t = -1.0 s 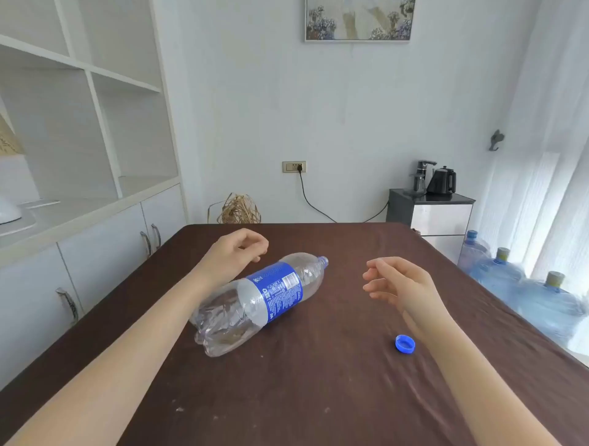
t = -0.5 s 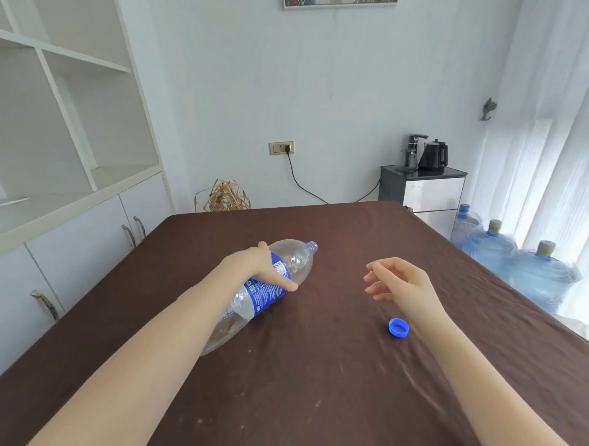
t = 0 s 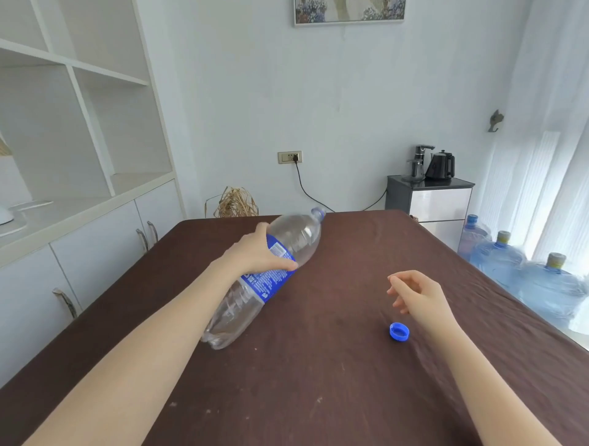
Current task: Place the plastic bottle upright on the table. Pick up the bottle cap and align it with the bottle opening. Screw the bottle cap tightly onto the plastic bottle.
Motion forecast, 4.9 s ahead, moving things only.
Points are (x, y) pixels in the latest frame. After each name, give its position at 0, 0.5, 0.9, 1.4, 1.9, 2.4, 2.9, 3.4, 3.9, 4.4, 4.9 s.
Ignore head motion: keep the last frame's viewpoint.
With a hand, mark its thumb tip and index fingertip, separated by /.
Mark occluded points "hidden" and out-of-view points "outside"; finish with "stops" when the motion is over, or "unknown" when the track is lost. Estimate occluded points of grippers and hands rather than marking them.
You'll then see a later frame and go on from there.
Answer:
clear plastic bottle with blue label: (264, 274) (275, 251) (268, 251) stops
blue bottle cap: (399, 332) (399, 332) (407, 328) (393, 292) (343, 225) (271, 127) (254, 135) (254, 142) stops
left hand: (299, 267)/(272, 227) (287, 253)/(261, 219) (282, 252)/(256, 222) (282, 250)/(255, 220) (284, 251)/(254, 220) stops
right hand: (394, 279)/(389, 281) (391, 290)/(394, 294) (390, 342)/(394, 326) (390, 294)/(387, 292) (350, 210)/(336, 222) (281, 136)/(265, 121) (266, 138)/(248, 132) (263, 142)/(252, 133) (243, 141)/(261, 138) (238, 141)/(255, 149) (238, 137)/(253, 153)

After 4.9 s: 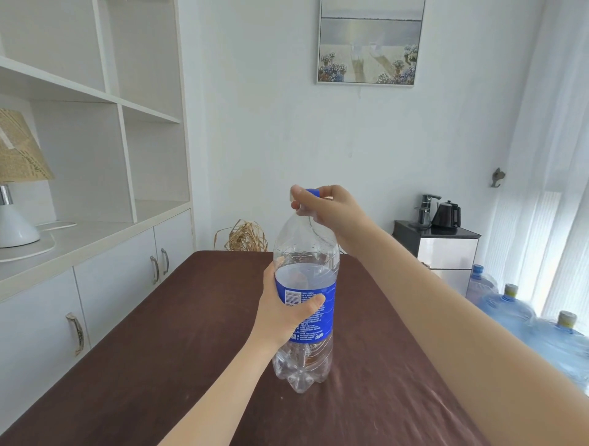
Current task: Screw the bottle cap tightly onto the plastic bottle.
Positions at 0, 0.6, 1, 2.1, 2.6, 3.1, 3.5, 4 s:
clear plastic bottle with blue label: (306, 296) (307, 295) (306, 297) (309, 296) (308, 296) (307, 296) (321, 292) (326, 274)
blue bottle cap: (312, 193) (309, 197) (309, 197) (309, 199) (309, 199) (314, 198) (335, 195) (329, 193)
left hand: (322, 300)/(289, 264) (323, 301)/(289, 263) (323, 301)/(289, 264) (322, 305)/(298, 276) (321, 304)/(296, 276) (321, 304)/(295, 276) (340, 307)/(309, 265) (344, 306)/(319, 267)
right hand: (293, 187)/(301, 201) (316, 185)/(298, 192) (312, 183)/(298, 192) (314, 188)/(302, 196) (315, 188)/(298, 196) (296, 187)/(307, 195) (332, 288)/(339, 264) (333, 290)/(344, 266)

